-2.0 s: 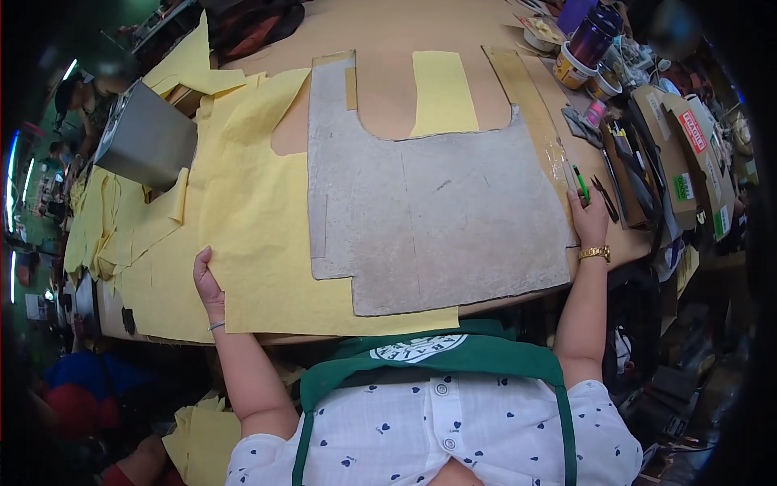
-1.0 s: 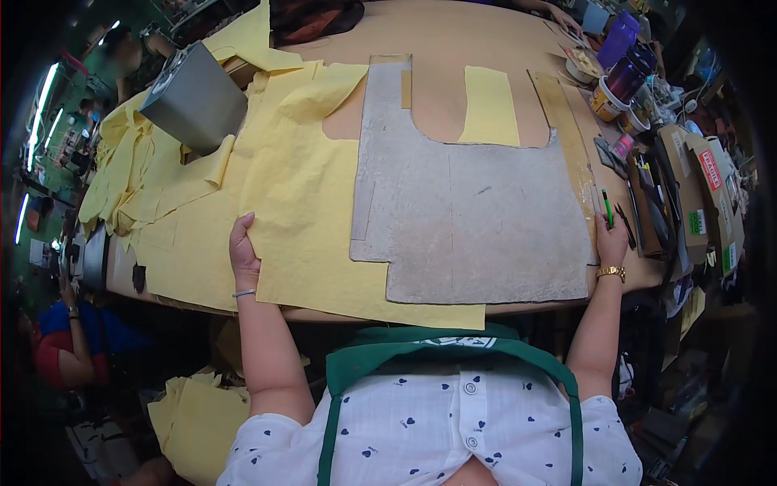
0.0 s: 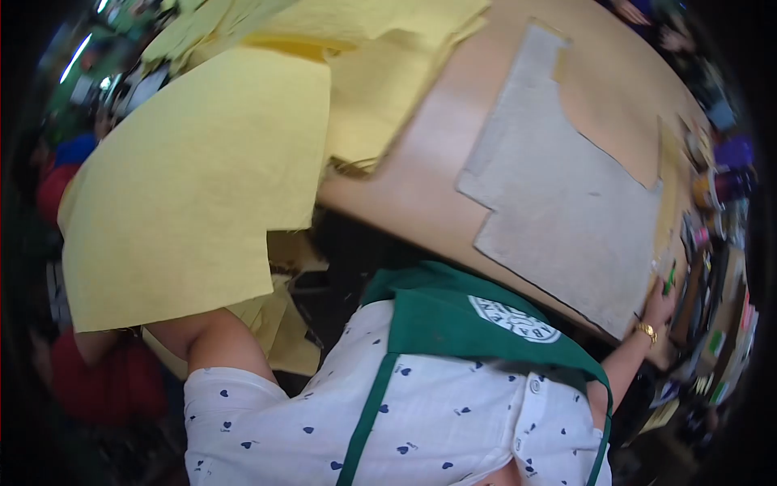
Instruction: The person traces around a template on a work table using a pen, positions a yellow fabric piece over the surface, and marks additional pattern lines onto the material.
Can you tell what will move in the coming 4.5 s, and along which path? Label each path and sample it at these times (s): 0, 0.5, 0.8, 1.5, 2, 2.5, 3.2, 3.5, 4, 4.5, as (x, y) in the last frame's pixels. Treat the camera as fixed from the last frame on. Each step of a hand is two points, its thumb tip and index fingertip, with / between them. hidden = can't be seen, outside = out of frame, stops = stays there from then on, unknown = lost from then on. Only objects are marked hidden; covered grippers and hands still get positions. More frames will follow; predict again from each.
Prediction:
yellow U-cut fabric piece: (194, 182) (167, 297) (186, 266) stops
yellow U-cut fabric piece: hidden (332, 100) (332, 100) (312, 97) (320, 75) (318, 69) (302, 99) (314, 108) (308, 103) (310, 83)
black smartphone: hidden hidden hidden hidden hidden hidden hidden hidden (734, 306) (709, 276)
left hand: (83, 220)/(88, 202) (144, 382)/(144, 384) (138, 372)/(137, 378) (427, 96)/(402, 89) (420, 84)/(399, 93) (417, 82)/(400, 91) (410, 88)/(399, 93) (406, 88)/(393, 95) (417, 84)/(403, 88) (412, 87)/(400, 87)
right hand: (661, 276)/(663, 280) (662, 275)/(665, 282) (662, 276)/(665, 282) (661, 279)/(662, 284) (662, 280)/(663, 288) (662, 280)/(667, 285) (709, 305)/(713, 311) (709, 318)/(712, 327) (709, 309)/(714, 316) (720, 288)/(720, 297)

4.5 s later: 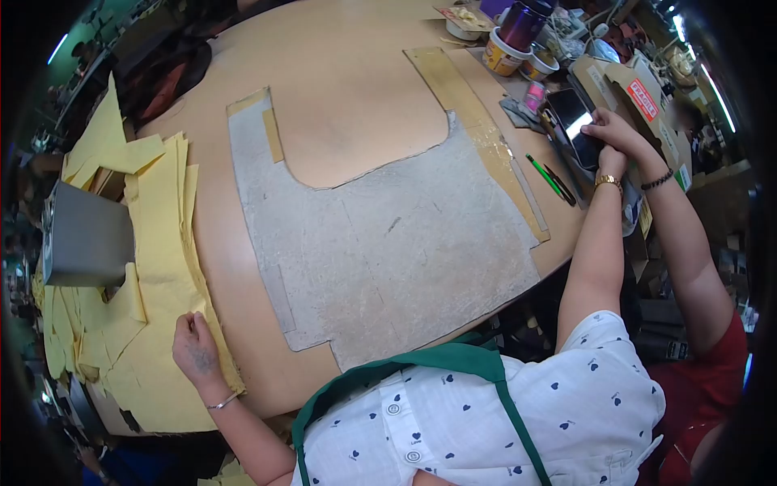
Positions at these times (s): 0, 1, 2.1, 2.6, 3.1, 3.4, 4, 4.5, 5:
yellow U-cut fabric piece: (158, 322) (193, 305) (166, 321) (170, 329) (157, 330) (152, 302) (228, 299) (359, 252) (372, 248)
green pen: (546, 177) (546, 177) (546, 177) (546, 177) (536, 172) (537, 175) (354, 241) (508, 184) (502, 186)
left hand: (197, 316)/(193, 319) (152, 311)/(136, 324) (183, 285)/(184, 293) (177, 283)/(180, 291) (172, 311)/(167, 304) (132, 312)/(136, 323) (222, 229)/(238, 221) (249, 313)/(232, 305) (297, 344)/(263, 327)
right hand: (596, 123)/(603, 126) (516, 161)/(526, 153) (514, 162)/(525, 156) (513, 163)/(524, 156) (538, 177)/(545, 166) (541, 174)/(544, 169) (382, 220)/(374, 207) (500, 190)/(509, 176) (498, 191)/(505, 185)

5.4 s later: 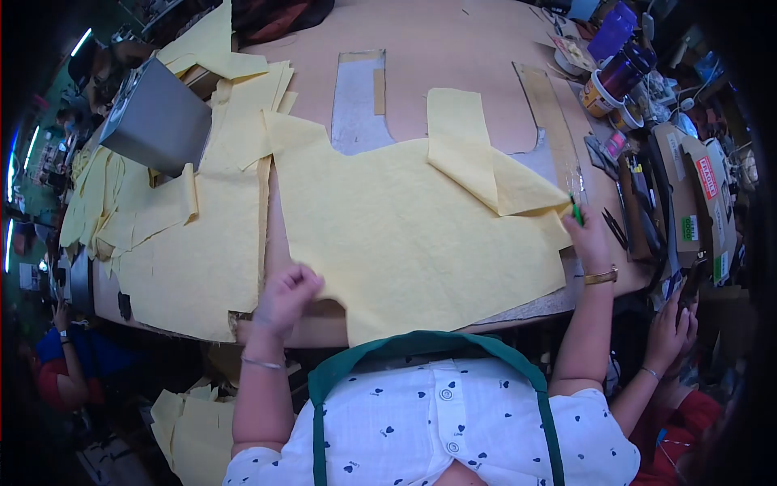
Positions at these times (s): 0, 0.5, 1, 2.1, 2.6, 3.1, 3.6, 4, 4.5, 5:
yellow U-cut fabric piece: (419, 237) (445, 224) (451, 230) (443, 193) (445, 215) stops
green pen: (577, 213) (594, 215) (658, 184) (594, 203) (590, 227) (593, 223) (594, 215) stops
left hand: (317, 276)/(315, 284) (351, 291)/(328, 271) (274, 166)/(267, 152) (313, 210)/(300, 189) (339, 256)/(300, 217) (351, 283)/(322, 241) (319, 95)/(303, 104) (347, 57)/(331, 54) (353, 155)/(339, 126) (385, 260)/(366, 221)
right hand: (567, 221)/(569, 216) (577, 220)/(583, 214) (633, 173)/(632, 160) (575, 210)/(581, 205) (575, 234)/(586, 224) (578, 229)/(587, 226) (587, 213)/(599, 213) stops

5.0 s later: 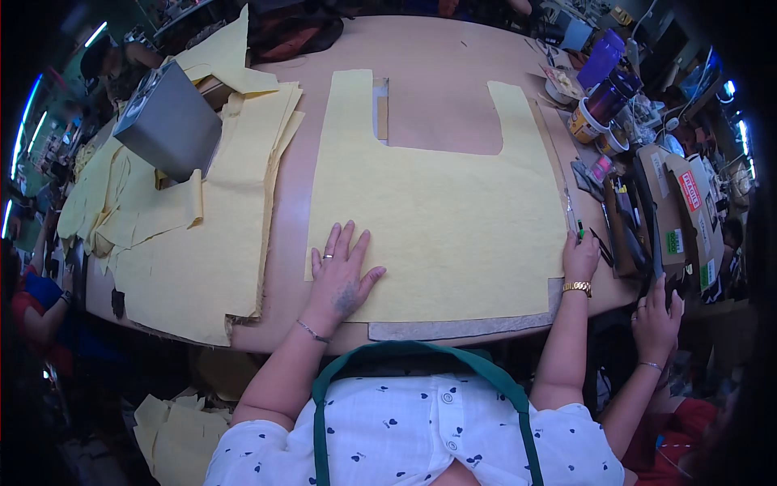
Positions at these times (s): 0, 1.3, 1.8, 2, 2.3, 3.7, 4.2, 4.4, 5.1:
grey cardboard pattern template: (461, 327) (596, 149) (570, 99) (565, 87) (568, 62) (502, 197) (394, 240) (419, 245) (413, 249)
yellow U-cut fabric piece: (439, 233) (450, 217) (430, 225) (433, 225) (456, 231) (447, 167) stops
green pen: (580, 232) (671, 160) (699, 165) (682, 145) (681, 134) (668, 216) (578, 235) (572, 245) (549, 219)
left hand: (381, 272)/(364, 235) (370, 290)/(345, 233) (366, 288)/(343, 231) (394, 262)/(376, 213) (510, 164)/(493, 140) (302, 148)/(322, 145) (299, 220)/(293, 203) (301, 218)/(294, 203) (297, 211)/(290, 198)
right hand: (571, 233)/(582, 237) (657, 156)/(653, 152) (688, 147)/(684, 147) (674, 129)/(670, 127) (668, 118)/(665, 115) (656, 209)/(646, 193) (568, 241)/(568, 243) (557, 253)/(563, 259) (538, 226)/(550, 227)

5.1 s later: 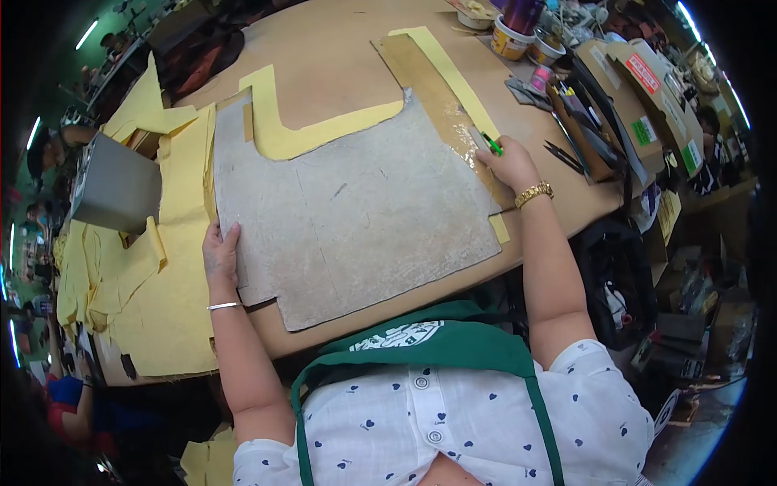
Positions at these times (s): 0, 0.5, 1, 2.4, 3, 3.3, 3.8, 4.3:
grey cardboard pattern template: (358, 219) (364, 195) (361, 197) (375, 193) (384, 186) (380, 187) (382, 184) (352, 199)
green pen: (492, 143) (505, 137) (503, 136) (506, 143) (527, 166) (524, 168) (538, 169) (507, 147)
left hand: (236, 221)/(229, 212) (251, 198)/(239, 190) (250, 205)/(236, 194) (265, 204)/(237, 188) (263, 208)/(235, 189) (266, 208)/(237, 189) (267, 207)/(237, 188) (259, 211)/(242, 190)
right hand: (481, 154)/(497, 151) (487, 147)/(506, 150) (485, 143)/(505, 147) (493, 162)/(503, 142) (520, 179)/(527, 180) (518, 183)/(525, 183) (519, 183)/(523, 178) (490, 163)/(498, 152)

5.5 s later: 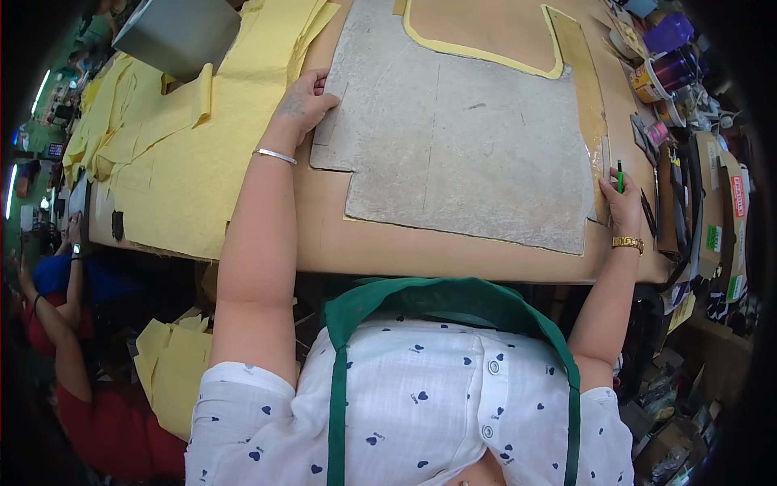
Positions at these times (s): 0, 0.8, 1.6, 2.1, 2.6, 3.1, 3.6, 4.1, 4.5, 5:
grey cardboard pattern template: (461, 140) (478, 140) (477, 140) (475, 141) (465, 143) (476, 140) (459, 136) (456, 136) (485, 153) (484, 146)

